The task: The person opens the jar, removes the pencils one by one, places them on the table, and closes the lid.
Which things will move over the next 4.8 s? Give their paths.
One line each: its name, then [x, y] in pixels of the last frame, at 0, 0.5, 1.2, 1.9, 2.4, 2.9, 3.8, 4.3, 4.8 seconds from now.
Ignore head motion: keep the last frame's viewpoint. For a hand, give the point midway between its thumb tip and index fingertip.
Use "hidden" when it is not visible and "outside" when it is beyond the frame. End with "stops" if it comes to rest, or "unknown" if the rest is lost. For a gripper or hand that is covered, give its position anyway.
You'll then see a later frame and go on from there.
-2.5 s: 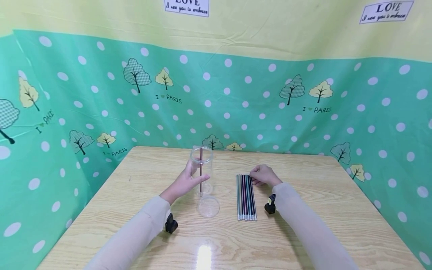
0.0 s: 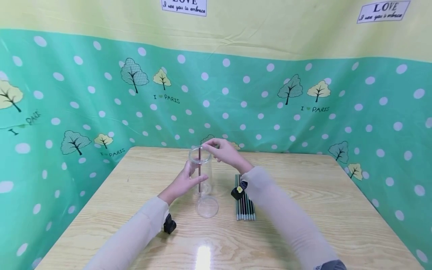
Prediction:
red and black striped pencil: [200, 172] [200, 172] [200, 172] [200, 172] [200, 172] [201, 171] [204, 160] [206, 155] [212, 145]
right hand: [199, 147] [195, 149] [196, 151] [196, 149] [195, 149] [196, 148] [200, 143] [204, 134] [218, 124]

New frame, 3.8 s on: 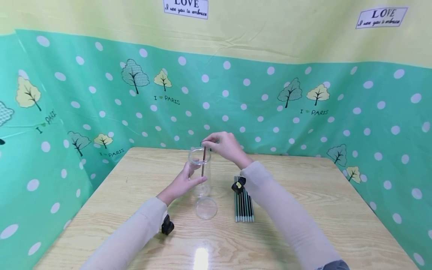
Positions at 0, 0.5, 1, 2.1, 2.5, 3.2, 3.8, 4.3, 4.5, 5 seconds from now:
red and black striped pencil: [204, 161] [206, 156] [213, 147] [229, 133] [237, 137] [245, 145] [250, 155] [257, 167] [259, 172] [259, 182]
right hand: [200, 144] [204, 135] [218, 125] [243, 109] [249, 109] [251, 116] [253, 127] [256, 140] [257, 144] [257, 155]

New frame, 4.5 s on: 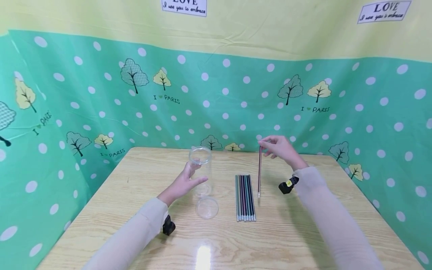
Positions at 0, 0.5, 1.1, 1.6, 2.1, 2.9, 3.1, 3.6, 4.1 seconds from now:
red and black striped pencil: [260, 171] [260, 181] [257, 191] [256, 196] [256, 198] stops
right hand: [258, 143] [257, 154] [255, 165] [252, 172] [250, 176] [249, 176] [249, 176] [250, 175] [256, 175]

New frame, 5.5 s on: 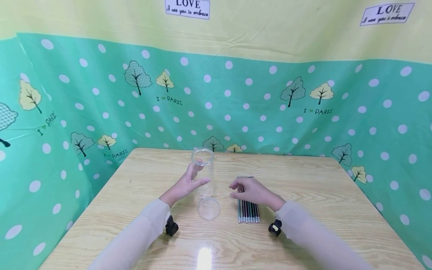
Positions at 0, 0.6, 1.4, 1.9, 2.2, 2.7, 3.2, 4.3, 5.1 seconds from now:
clear round plastic jar lid: [209, 209] [208, 209] [212, 206] [223, 185] [226, 173] [224, 161] [220, 157] [203, 155] [203, 154]
right hand: [228, 193] [206, 211] [210, 207] [219, 185] [221, 173] [219, 161] [216, 158] [199, 156] [196, 155]

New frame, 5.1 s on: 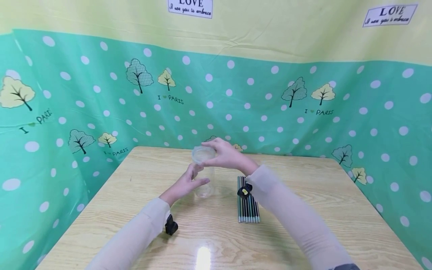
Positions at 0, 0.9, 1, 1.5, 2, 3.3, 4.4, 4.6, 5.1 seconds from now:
right hand: [198, 155] [197, 150] [198, 151] [200, 153] [199, 153] [202, 151] [200, 147] [201, 145] [202, 149]

